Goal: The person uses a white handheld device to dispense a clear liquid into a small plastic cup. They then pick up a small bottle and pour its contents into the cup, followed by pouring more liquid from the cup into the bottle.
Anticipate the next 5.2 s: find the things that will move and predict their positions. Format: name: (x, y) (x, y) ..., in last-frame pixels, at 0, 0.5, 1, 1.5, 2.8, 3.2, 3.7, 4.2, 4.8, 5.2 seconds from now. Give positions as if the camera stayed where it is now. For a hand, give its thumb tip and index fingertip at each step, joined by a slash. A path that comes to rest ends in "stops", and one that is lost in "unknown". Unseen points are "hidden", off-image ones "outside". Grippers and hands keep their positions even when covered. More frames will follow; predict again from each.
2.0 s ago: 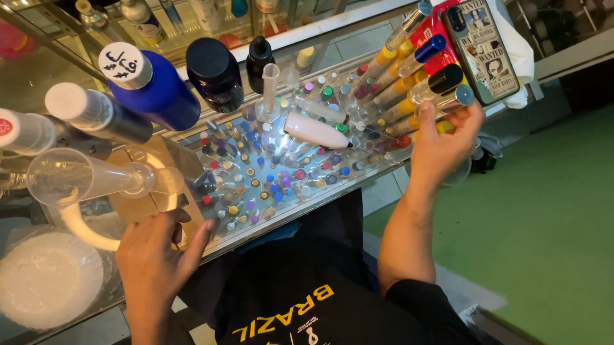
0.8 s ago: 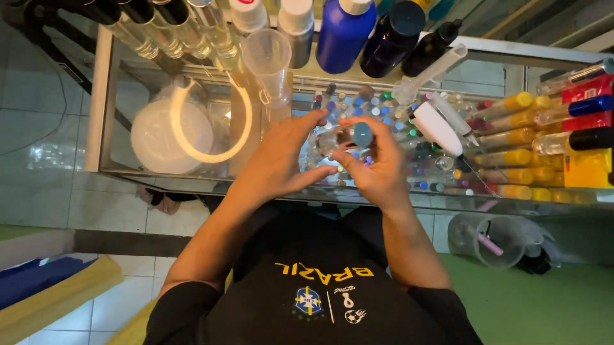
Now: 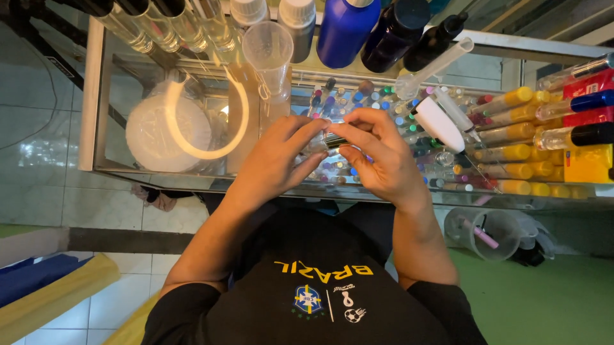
silver bottle cap: (336, 139) (373, 116) (362, 88) stops
small metal spray nozzle: hidden (322, 126) (308, 129) (329, 135) (329, 137) (342, 128) (411, 114) (384, 100) stops
left hand: (323, 152)/(330, 124) (319, 147)/(317, 117) (319, 149)/(308, 118) (323, 153)/(323, 124) (327, 160)/(322, 125) (327, 159)/(320, 122) (325, 156)/(320, 122) (327, 159)/(323, 126) stops
right hand: (340, 145)/(334, 126) (369, 125)/(375, 104) (356, 100)/(367, 72) (338, 133)/(340, 116) (319, 143)/(318, 122) (337, 132)/(334, 114) (405, 112)/(414, 107) (384, 109)/(381, 110) (397, 112)/(385, 105) (488, 95)/(471, 57)

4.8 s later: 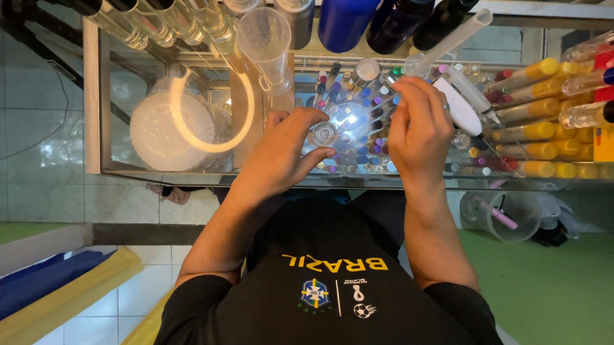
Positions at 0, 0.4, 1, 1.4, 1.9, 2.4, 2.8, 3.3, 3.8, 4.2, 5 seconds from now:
small clear glass bottle: (322, 135) (321, 133) (322, 132) (325, 144) (323, 141) (311, 143) (311, 146) (316, 121) (325, 101) (326, 96) (321, 93)
tiny clear plastic funnel: hidden hidden (557, 57) (373, 147) (339, 140) (326, 137) (327, 138) (325, 107) (325, 85) (330, 87) (333, 83)
clear plastic measuring cup: (268, 49) (268, 49) (268, 49) (268, 49) (268, 49) (268, 49) (267, 44) (407, 46) (401, 53) (399, 53) (413, 64)
left hand: (332, 150)/(327, 117) (333, 149)/(325, 119) (333, 150)/(327, 119) (331, 154)/(332, 128) (331, 153)/(330, 125) (328, 156)/(321, 127) (329, 159)/(324, 130) (334, 139)/(324, 104) (338, 121)/(331, 92) (338, 117)/(347, 86) (336, 107)/(333, 83)
right hand: (406, 95)/(392, 88) (507, 71)/(487, 29) (528, 53)/(553, 33) (373, 137)/(360, 137) (349, 132)/(336, 122) (284, 83)/(295, 23) (259, 72)/(266, 30) (372, 69)/(408, 28) (368, 71)/(400, 24) (360, 68)/(399, 4) (381, 82)/(418, 12)

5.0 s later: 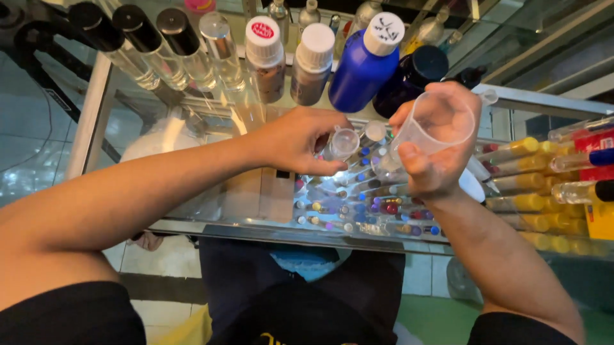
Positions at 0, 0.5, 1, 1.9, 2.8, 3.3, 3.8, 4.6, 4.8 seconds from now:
small clear glass bottle: (331, 150) (327, 152) (324, 146) (322, 143) (323, 138) (321, 137) (315, 138) (312, 137) (311, 133)
tiny clear plastic funnel: (344, 142) (346, 143) (346, 140) (343, 137) (345, 134) (342, 132) (336, 135) (334, 132) (334, 129)
clear plastic measuring cup: (429, 131) (426, 130) (424, 126) (424, 123) (418, 125) (413, 124) (396, 116) (395, 124) (389, 123)
left hand: (346, 165)/(344, 142) (345, 178)/(352, 136) (345, 160)/(347, 132) (343, 155)/(347, 132) (345, 147)/(346, 134) (342, 143)/(342, 133) (336, 146)/(332, 138) (337, 146)/(333, 133) (338, 142)/(335, 129)
right hand: (399, 145)/(435, 85) (391, 138)/(433, 89) (390, 130)/(434, 88) (388, 127)/(431, 86) (379, 132)/(430, 91) (381, 133)/(427, 100) (366, 136)/(415, 86) (366, 136)/(405, 105) (364, 132)/(404, 96)

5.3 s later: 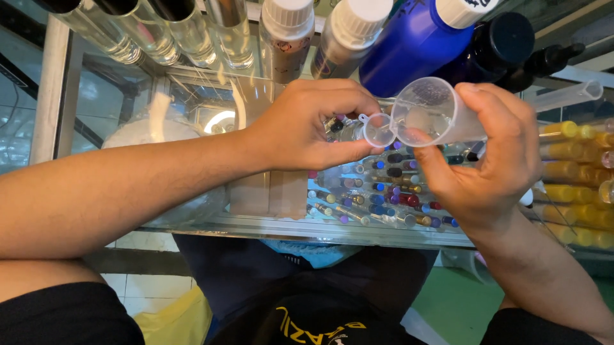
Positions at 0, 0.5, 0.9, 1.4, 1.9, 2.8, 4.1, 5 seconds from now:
right hand: (410, 123)/(469, 91) (410, 122)/(462, 94) (412, 121)/(464, 99) (414, 122)/(464, 98) (418, 122)/(468, 99) (433, 118)/(471, 93) (436, 118)/(470, 92) (435, 123)/(469, 94)

